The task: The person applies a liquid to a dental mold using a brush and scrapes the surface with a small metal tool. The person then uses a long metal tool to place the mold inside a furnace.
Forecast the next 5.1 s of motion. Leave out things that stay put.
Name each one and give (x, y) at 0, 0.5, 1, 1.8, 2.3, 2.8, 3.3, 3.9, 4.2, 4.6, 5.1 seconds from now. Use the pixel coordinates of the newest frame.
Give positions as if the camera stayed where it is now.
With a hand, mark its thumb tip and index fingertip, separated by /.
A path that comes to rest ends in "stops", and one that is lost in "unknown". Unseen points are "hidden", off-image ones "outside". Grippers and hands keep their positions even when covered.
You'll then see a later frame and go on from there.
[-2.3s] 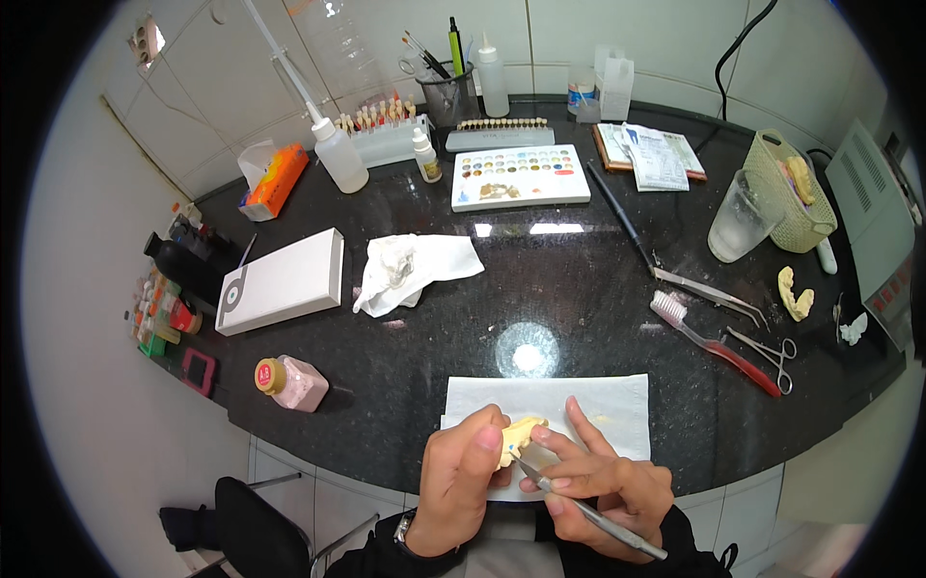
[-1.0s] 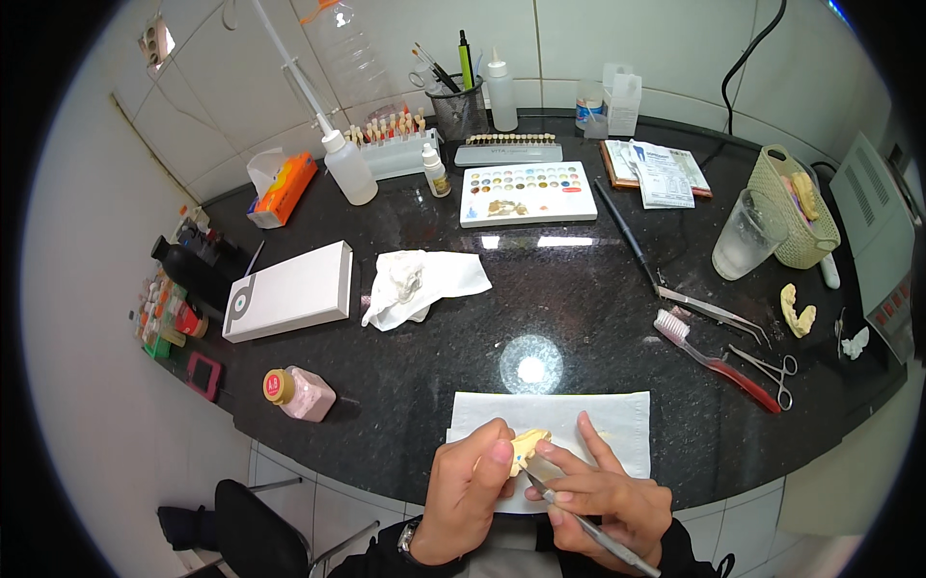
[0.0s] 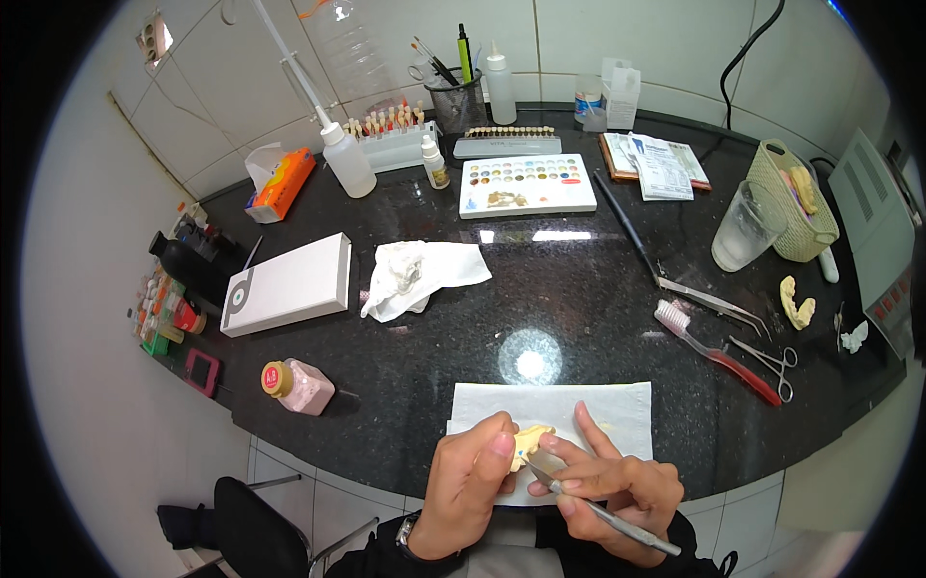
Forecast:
metal scalpel: (602, 514) (603, 520) (600, 521) (597, 521) (603, 521) (589, 530) (601, 519) (611, 516) (604, 517) (606, 518) (566, 525)
left hand: (502, 432)/(516, 457) (500, 430)/(516, 458) (507, 432)/(512, 461) (509, 433)/(514, 462) (503, 432)/(513, 463) (512, 429)/(512, 462) (519, 431)/(512, 463) (524, 437)/(512, 468) (527, 443)/(512, 468) (525, 438)/(512, 466) (495, 424)/(513, 458)
right hand: (560, 501)/(566, 485) (561, 504)/(569, 488) (559, 507)/(572, 488) (556, 504)/(568, 492) (562, 505)/(578, 490) (554, 500)/(563, 496) (558, 497)/(566, 492) (571, 504)/(579, 489) (566, 505)/(576, 488) (564, 501)/(571, 494) (543, 496)/(548, 500)

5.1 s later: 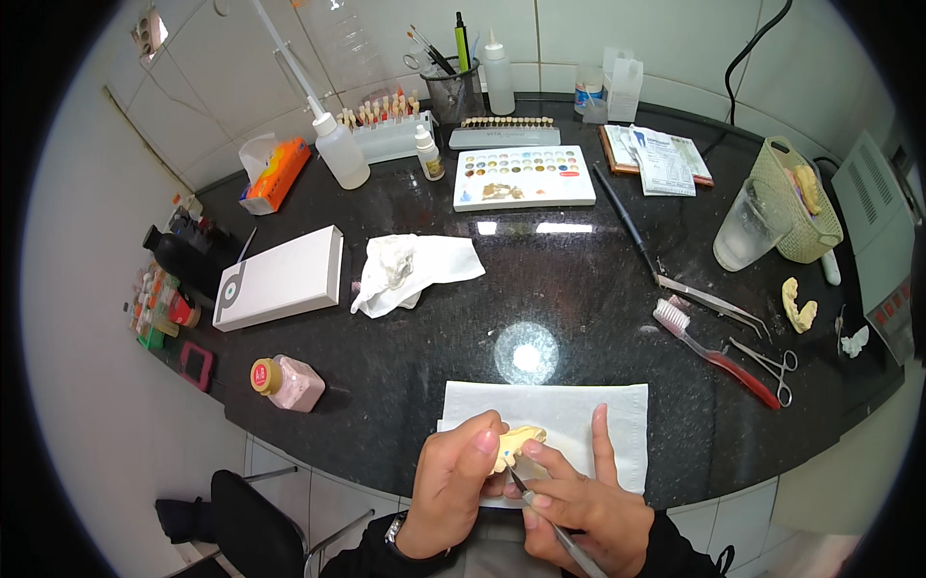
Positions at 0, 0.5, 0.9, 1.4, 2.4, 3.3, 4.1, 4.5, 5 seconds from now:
yellow dental mold: (512, 444) (517, 445) (516, 440) (518, 445) (520, 440) (517, 443) (526, 442) stops
metal scalpel: (557, 532) (584, 529) (576, 528) (591, 527) (581, 526) (647, 504) (701, 488) (704, 490) (702, 496)
red toothbrush: (716, 357) (716, 357) (716, 357) (716, 357) (716, 357) (716, 357) (597, 474) (599, 475) (604, 480)
right hand: (534, 500)/(539, 506) (548, 502)/(558, 492) (537, 502)/(548, 488) (548, 504)/(566, 492) (542, 502)/(555, 490) (654, 502)/(653, 461) (645, 476)/(640, 458) (652, 478)/(643, 463) (643, 487)/(637, 471)

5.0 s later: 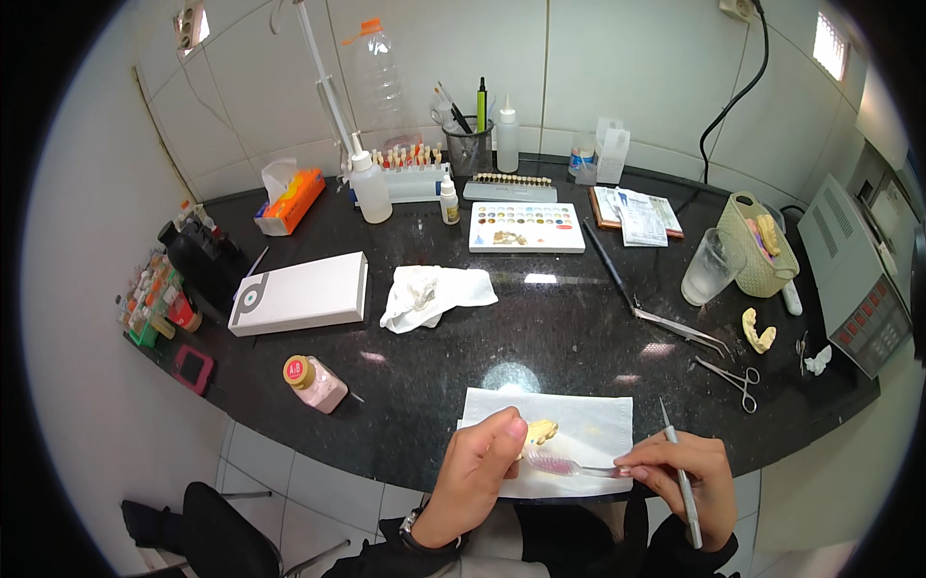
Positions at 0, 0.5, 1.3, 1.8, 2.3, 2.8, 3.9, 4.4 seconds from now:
yellow dental mold: (537, 435) (525, 441) (524, 440) stops
metal scalpel: (681, 475) (699, 480) (649, 485) (599, 512) (595, 512) (598, 504) (596, 503) (599, 492)
red toothbrush: (596, 470) (612, 459) (683, 386) stops
right hand: (630, 473)/(624, 458) (652, 462)/(647, 447) (655, 473)/(626, 470) (553, 487)/(565, 478) (549, 486)/(561, 478) (548, 480)/(560, 473) stops

